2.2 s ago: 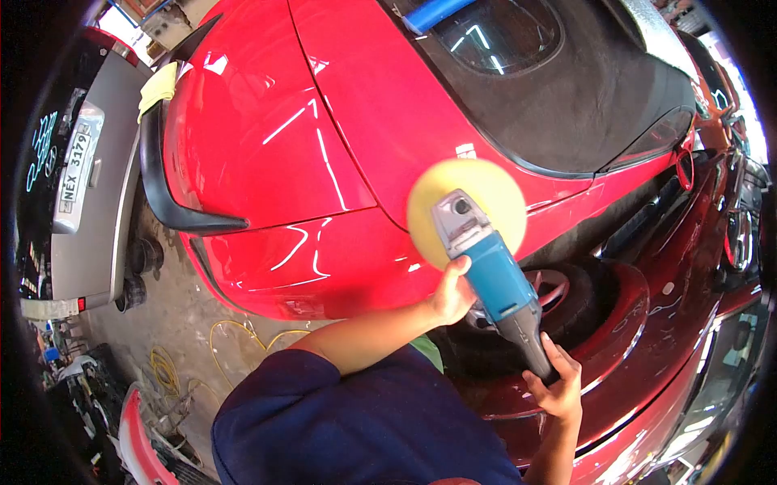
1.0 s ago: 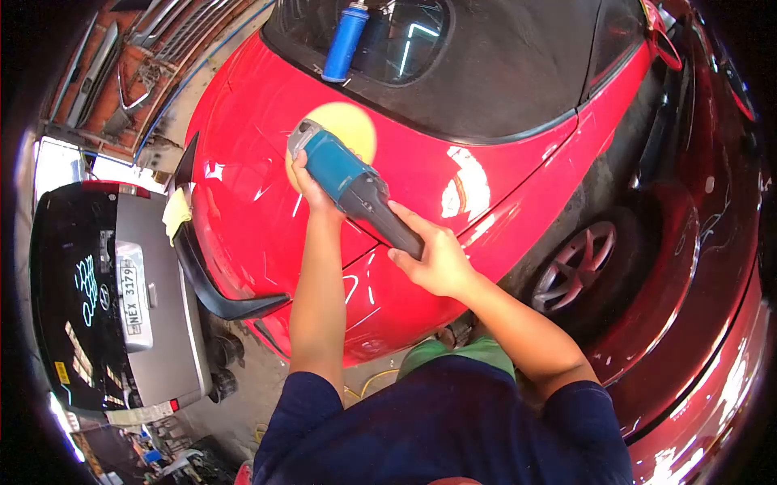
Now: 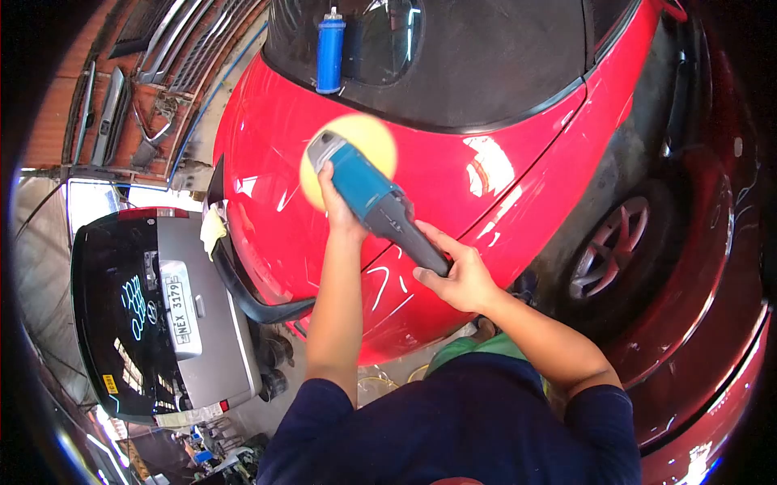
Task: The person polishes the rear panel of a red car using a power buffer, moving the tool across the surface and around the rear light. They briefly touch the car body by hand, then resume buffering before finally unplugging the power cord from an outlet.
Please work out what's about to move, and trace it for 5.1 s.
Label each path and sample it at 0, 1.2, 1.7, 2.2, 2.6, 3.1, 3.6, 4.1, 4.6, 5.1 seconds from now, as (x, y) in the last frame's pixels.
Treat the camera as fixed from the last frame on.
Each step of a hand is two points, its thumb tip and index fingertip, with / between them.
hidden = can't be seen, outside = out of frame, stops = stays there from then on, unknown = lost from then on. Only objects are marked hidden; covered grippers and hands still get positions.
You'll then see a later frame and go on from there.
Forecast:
teal power buffer with yellow pad: (359, 184) (485, 243) (552, 223) (630, 163) (596, 214) (450, 318) (432, 311) (546, 260) (455, 309) (621, 188)
left hand: (321, 164)/(355, 158) (445, 219)/(476, 214) (514, 199)/(542, 194) (603, 125)/(624, 137) (575, 177)/(595, 188) (424, 282)/(464, 289) (409, 272)/(443, 275) (535, 207)/(554, 213) (422, 283)/(460, 280) (612, 150)/(617, 160)
right hand: (417, 272)/(418, 222) (554, 341)/(554, 289) (608, 331)/(615, 277) (660, 271)/(671, 224) (625, 332)/(639, 283) (476, 423)/(498, 380) (453, 411)/(478, 371) (531, 373)/(568, 333) (486, 413)/(505, 373) (635, 296)/(653, 256)

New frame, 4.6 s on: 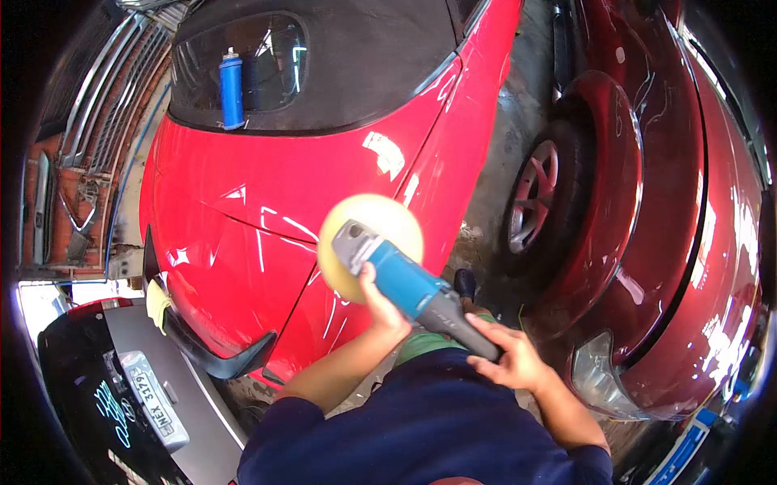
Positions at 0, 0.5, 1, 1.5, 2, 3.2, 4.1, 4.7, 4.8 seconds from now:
teal power buffer with yellow pad: (397, 274) (509, 122) (487, 177) (471, 208) (528, 103) (530, 82) (513, 136) (530, 83) (529, 90)
left hand: (359, 262)/(394, 252) (490, 95)/(501, 104) (470, 156)/(471, 155) (449, 196)/(463, 191) (515, 80)/(512, 86) (513, 61)/(517, 69) (502, 122)/(494, 127) (517, 63)/(519, 73) (514, 67)/(514, 77)
right hand: (472, 362)/(470, 313) (561, 202)/(563, 165) (543, 267)/(545, 225) (532, 301)/(536, 255) (571, 171)/(571, 146) (576, 137)/(574, 117) (573, 208)/(570, 175) (571, 146)/(573, 120) (571, 154)/(572, 126)

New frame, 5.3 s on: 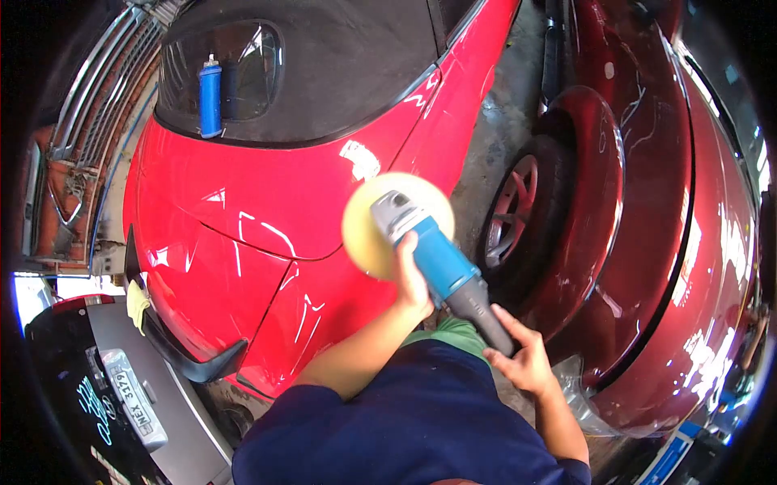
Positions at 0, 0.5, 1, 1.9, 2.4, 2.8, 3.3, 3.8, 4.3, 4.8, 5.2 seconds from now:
teal power buffer with yellow pad: (432, 252) (418, 243) (501, 119) (422, 237) (340, 408) (366, 387) (483, 265) (511, 117) (479, 87) (463, 85) (461, 84)
left hand: (407, 234)/(429, 230) (382, 222)/(413, 216) (477, 94)/(495, 108) (401, 227)/(424, 214) (317, 450)/(325, 375) (331, 399)/(362, 353) (449, 236)/(482, 235) (498, 91)/(518, 108) (467, 71)/(484, 84) (455, 70)/(469, 81) (453, 70)/(465, 82)
right hand: (485, 356)/(493, 308) (479, 347)/(488, 292) (539, 202)/(545, 167) (458, 318)/(467, 300) (390, 441)/(400, 407) (404, 439)/(427, 407) (510, 358)/(511, 340) (525, 176)/(524, 190) (489, 118)/(497, 138) (471, 111)/(478, 131) (469, 109)/(474, 128)

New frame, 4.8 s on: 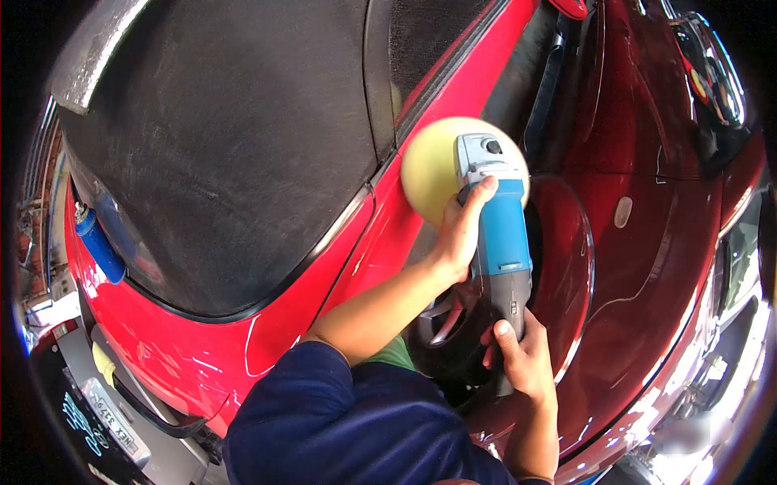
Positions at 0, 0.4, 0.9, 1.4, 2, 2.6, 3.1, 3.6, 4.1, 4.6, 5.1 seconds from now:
teal power buffer with yellow pad: (495, 218) (491, 211) (495, 210) (494, 221) (500, 251) (485, 251) (575, 360) outside outside outside outside
left hand: (488, 179)/(503, 188) (483, 171)/(494, 179) (486, 173)/(501, 184) (485, 190)/(496, 192) (498, 222)/(498, 216) (469, 221)/(479, 219) (588, 429)/(615, 344) outside outside outside outside
right hand: (494, 317)/(492, 321) (492, 308)/(488, 313) (493, 308)/(492, 310) (487, 324)/(490, 325) (490, 347)/(483, 344) (470, 350)/(478, 343) (478, 409)/(497, 379) (439, 477)/(465, 464) (420, 474)/(449, 467) (412, 475)/(438, 469) (385, 432)/(387, 428)

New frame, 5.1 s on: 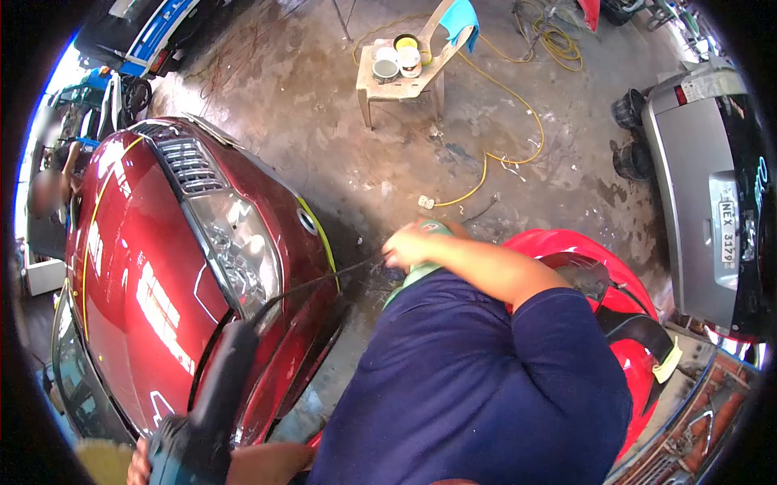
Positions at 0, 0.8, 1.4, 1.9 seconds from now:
teal power buffer with yellow pad: (192, 446) hidden (687, 469) (519, 223)
black power cord: (334, 274) (407, 323) (450, 163) (438, 141)
right hand: (389, 266)/(388, 257) (560, 87)/(561, 87) (439, 90)/(441, 96) (413, 140)/(414, 136)

